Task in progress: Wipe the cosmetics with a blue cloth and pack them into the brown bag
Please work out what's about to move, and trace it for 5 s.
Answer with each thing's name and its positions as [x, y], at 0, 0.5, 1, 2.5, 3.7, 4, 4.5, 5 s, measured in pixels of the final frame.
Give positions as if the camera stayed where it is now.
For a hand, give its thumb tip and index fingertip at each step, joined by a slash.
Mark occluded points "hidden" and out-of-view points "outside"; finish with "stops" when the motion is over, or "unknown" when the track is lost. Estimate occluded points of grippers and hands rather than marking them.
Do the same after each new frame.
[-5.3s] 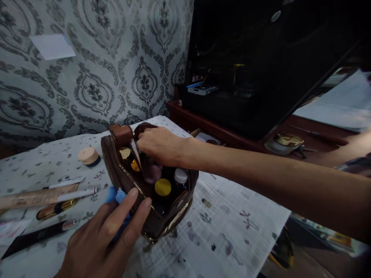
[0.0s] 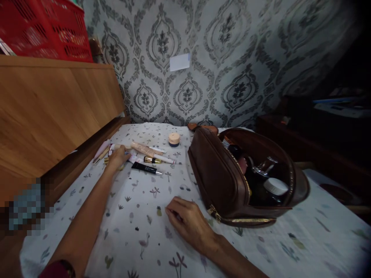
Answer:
blue cloth: [126, 153] [125, 159] [124, 152] [176, 186] [162, 183] [176, 198] [154, 190] [151, 193]
white and purple tube with pink cap: hidden hidden [135, 156] [173, 215] [175, 191] [184, 196] [169, 192] [167, 197]
left hand: [130, 154]/[127, 152] [134, 158]/[129, 158] [134, 149]/[131, 149] [192, 183]/[181, 189] [164, 183]/[168, 171] [177, 207]/[181, 186] [157, 194]/[169, 184] [159, 197]/[166, 191]
right hand: [169, 209]/[171, 220] [169, 209]/[170, 219] [170, 209]/[171, 218] [177, 211]/[178, 199] [181, 190]/[186, 190] [179, 192]/[184, 195] [180, 190]/[179, 191] [176, 197]/[176, 194]

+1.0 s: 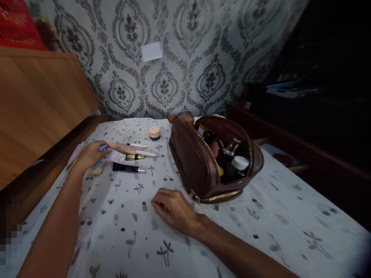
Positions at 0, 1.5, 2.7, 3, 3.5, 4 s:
blue cloth: [101, 154] [156, 179] [143, 179] [159, 190] [136, 187] [134, 191]
white and purple tube with pink cap: [115, 156] [158, 207] [158, 183] [167, 186] [152, 186] [151, 190]
left hand: [112, 148]/[109, 149] [172, 173]/[162, 181] [145, 178]/[149, 166] [160, 199]/[163, 177] [140, 190]/[152, 178] [141, 193]/[149, 186]
right hand: [154, 202]/[156, 210] [157, 203]/[161, 191] [160, 182]/[167, 180] [161, 184]/[167, 185] [161, 182]/[161, 182] [157, 189]/[158, 187]

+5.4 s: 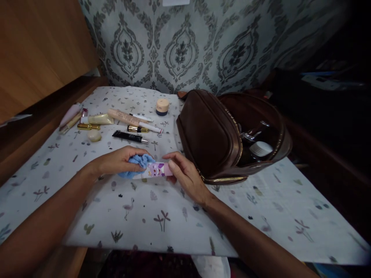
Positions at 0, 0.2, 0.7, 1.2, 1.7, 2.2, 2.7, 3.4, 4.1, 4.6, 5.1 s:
blue cloth: [137, 164] [138, 164] [139, 161] [143, 162] [148, 166] [158, 164] [230, 176] [238, 199] [245, 202] [252, 200] [253, 197]
white and purple tube with pink cap: [155, 170] [154, 170] [155, 165] [160, 163] [165, 165] [204, 164] outside [307, 154] [265, 150] [281, 156] [265, 156]
brown leather cosmetics bag: [232, 137] [232, 137] [232, 137] [232, 137] [232, 137] [232, 137] [232, 137] [223, 139] [226, 135] [234, 137] [236, 140]
left hand: [146, 170]/[153, 164] [148, 169]/[155, 162] [149, 167]/[154, 160] [146, 163]/[157, 154] [153, 167]/[156, 160] [165, 163]/[165, 163] [258, 182]/[245, 167] [217, 194]/[254, 175] [223, 194]/[266, 173] [231, 192]/[267, 171] [233, 193]/[264, 170]
right hand: [166, 161]/[164, 164] [164, 162]/[167, 169] [166, 161]/[166, 162] [170, 155]/[173, 164] [170, 162]/[175, 166] [216, 169]/[206, 163] unknown

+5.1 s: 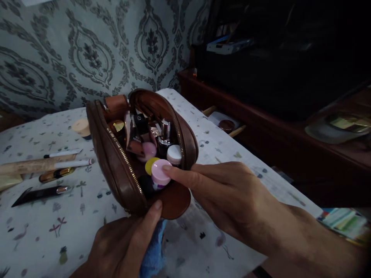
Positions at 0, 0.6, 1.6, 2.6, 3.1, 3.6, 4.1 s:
blue cloth: [154, 251] [135, 275] [80, 227] [60, 190] [46, 178] [28, 194] [21, 217]
white and purple tube with pink cap: [161, 174] [149, 182] hidden [160, 168] stops
black tube with silver cap: [39, 194] [39, 194] [39, 194] [39, 194] [39, 194] [33, 213] outside
small gold and black cosmetic bottle: [56, 175] [56, 175] [56, 175] [56, 175] [56, 175] [51, 186] [58, 200]
left hand: [148, 238]/[156, 202] [138, 275]/[146, 217] [73, 222]/[102, 188] [53, 199]/[62, 179] [43, 180]/[47, 174] [37, 195]/[46, 183] [36, 205]/[54, 192]
right hand: [194, 184]/[156, 170] [174, 215]/[141, 188] [135, 156]/[136, 154] unknown

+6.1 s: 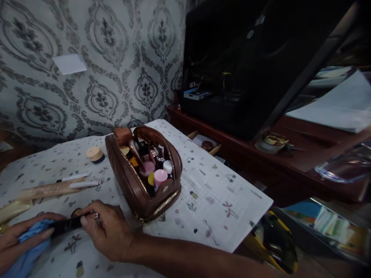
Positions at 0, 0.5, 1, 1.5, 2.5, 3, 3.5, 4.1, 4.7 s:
blue cloth: hidden hidden [36, 224] [49, 223] [61, 232] [54, 245] [58, 252] [47, 245] [47, 239]
black tube with silver cap: [70, 224] [74, 215] [68, 212] [68, 221] [59, 215] [60, 208] [81, 214] [72, 207] [72, 207]
right hand: [81, 221]/[78, 216] [81, 220]/[85, 211] [81, 225]/[84, 216] [77, 228]/[79, 229] [70, 230]/[76, 226] [73, 221]/[86, 217] [78, 210]/[86, 214] [85, 201]/[86, 203] [89, 197]/[93, 205]

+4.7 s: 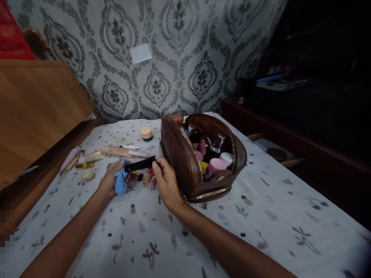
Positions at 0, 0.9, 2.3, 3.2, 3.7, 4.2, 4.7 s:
blue cloth: [121, 180] [120, 187] [153, 202] [125, 184] [114, 186] [100, 180] [104, 181]
black tube with silver cap: [140, 164] [140, 171] [182, 212] [148, 171] [130, 184] [126, 183] [129, 180]
left hand: [127, 160]/[130, 164] [129, 163]/[129, 171] [164, 185]/[160, 184] [133, 187]/[137, 178] [118, 194]/[124, 188] [108, 183]/[113, 180] [115, 178]/[117, 176]
right hand: [152, 162]/[152, 169] [148, 173]/[142, 169] [190, 229]/[193, 234] [138, 179]/[144, 175] unknown

